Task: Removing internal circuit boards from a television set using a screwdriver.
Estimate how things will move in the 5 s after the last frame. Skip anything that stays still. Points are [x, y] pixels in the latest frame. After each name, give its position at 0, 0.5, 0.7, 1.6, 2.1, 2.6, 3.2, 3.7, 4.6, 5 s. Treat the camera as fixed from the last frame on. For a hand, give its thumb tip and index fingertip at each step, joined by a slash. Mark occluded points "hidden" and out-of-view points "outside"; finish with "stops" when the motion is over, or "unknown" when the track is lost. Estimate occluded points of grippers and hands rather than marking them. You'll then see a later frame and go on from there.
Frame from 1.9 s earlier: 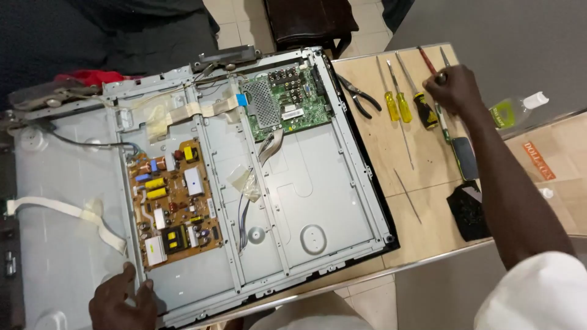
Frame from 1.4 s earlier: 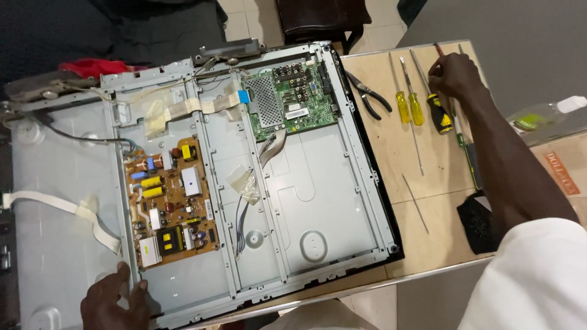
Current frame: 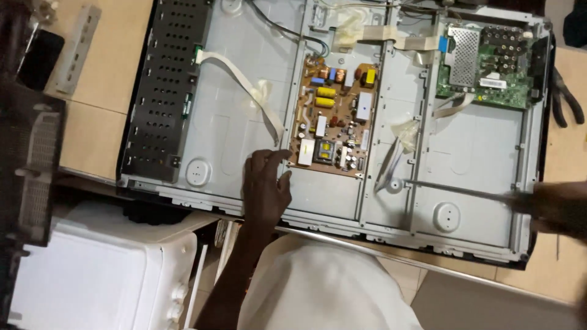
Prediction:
black-handled screwdriver: hidden [304, 151] [297, 147] [292, 146] [279, 144] [252, 146] [267, 138] [248, 151] [252, 136] [256, 148]
left hand: [287, 175]/[288, 154] [278, 178]/[277, 147] [275, 177]/[276, 147] [276, 178]/[284, 156] [275, 179]/[284, 154] [268, 176]/[279, 160] [270, 155]/[280, 146] [275, 167]/[282, 152] [272, 160]/[250, 142] [268, 156]/[260, 137]

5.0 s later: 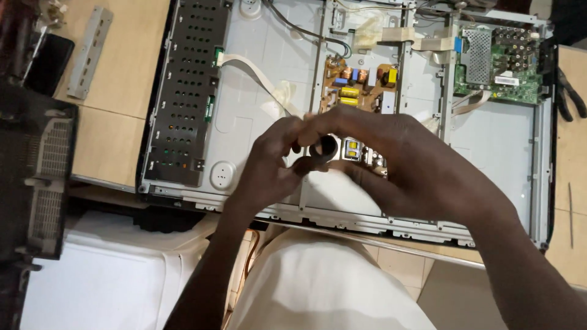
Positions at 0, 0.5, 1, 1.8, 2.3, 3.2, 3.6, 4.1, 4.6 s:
black-handled screwdriver: [325, 148] [319, 151] [320, 145] [369, 128] outside outside outside outside outside
left hand: [319, 158]/[314, 139] [326, 167]/[313, 143] [321, 162]/[315, 138] [314, 174]/[318, 154] [368, 178]/[373, 190] [558, 249]/[526, 266] [413, 197]/[408, 213] [363, 202]/[363, 211] [365, 189]/[362, 177]
right hand: [331, 161]/[304, 144] [307, 179]/[299, 141] [305, 166]/[297, 126] [357, 148]/[365, 103] [566, 182]/[573, 177] outside outside outside unknown

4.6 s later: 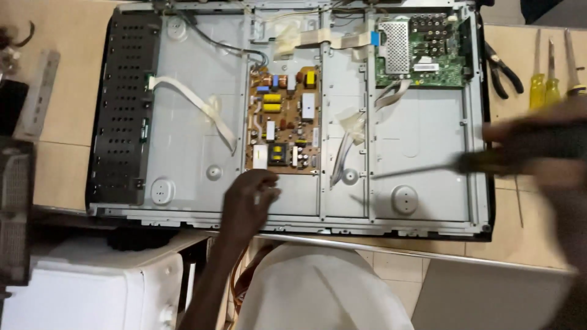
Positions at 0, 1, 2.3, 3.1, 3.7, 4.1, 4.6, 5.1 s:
black-handled screwdriver: [532, 142] [329, 154] [324, 150] [301, 143] [298, 149] [288, 137] [290, 134] [300, 138]
left hand: [280, 189]/[277, 178] [295, 197]/[306, 168] [323, 169]/[306, 158] [321, 170]/[306, 142] [313, 169]/[301, 154] [273, 135]/[302, 137] [292, 125]/[307, 132] [294, 150]/[309, 156]

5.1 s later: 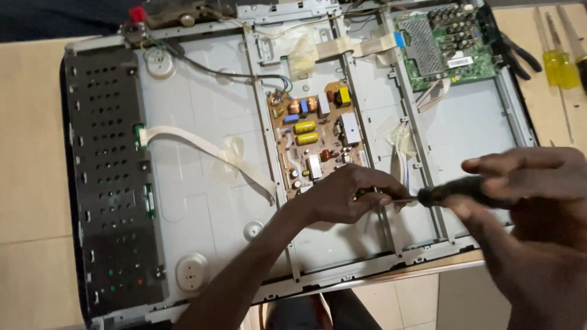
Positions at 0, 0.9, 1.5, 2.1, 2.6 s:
black-handled screwdriver: [449, 193] [459, 196] [467, 205] [494, 195] [566, 196]
right hand: [454, 209]/[493, 184] [471, 211]/[465, 188] [533, 213]/[477, 205] [459, 208]/[475, 177] outside

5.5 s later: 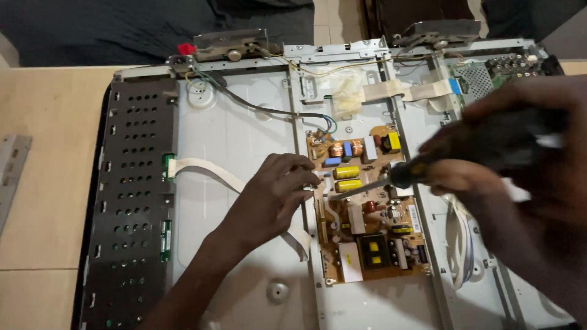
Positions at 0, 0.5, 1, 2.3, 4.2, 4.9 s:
black-handled screwdriver: hidden [386, 140] [380, 141] [381, 173] hidden hidden
left hand: [306, 192]/[318, 183] [267, 201]/[318, 181] [264, 210]/[314, 186] [275, 192]/[309, 182] outside [331, 83]/[340, 134]

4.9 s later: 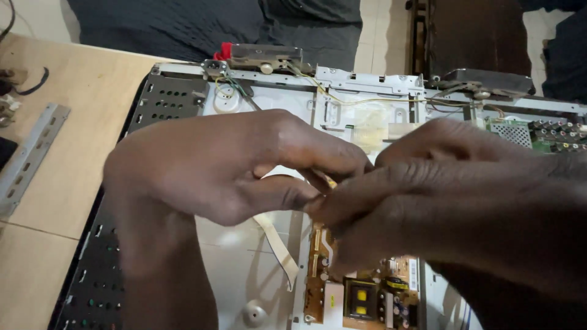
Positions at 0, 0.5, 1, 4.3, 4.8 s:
black-handled screwdriver: hidden [369, 184] [375, 200] [361, 175] [358, 173]
left hand: [329, 201]/[341, 222] [330, 197]/[347, 166] [331, 232]/[372, 188] [328, 212]/[350, 178] [332, 221]/[348, 192]

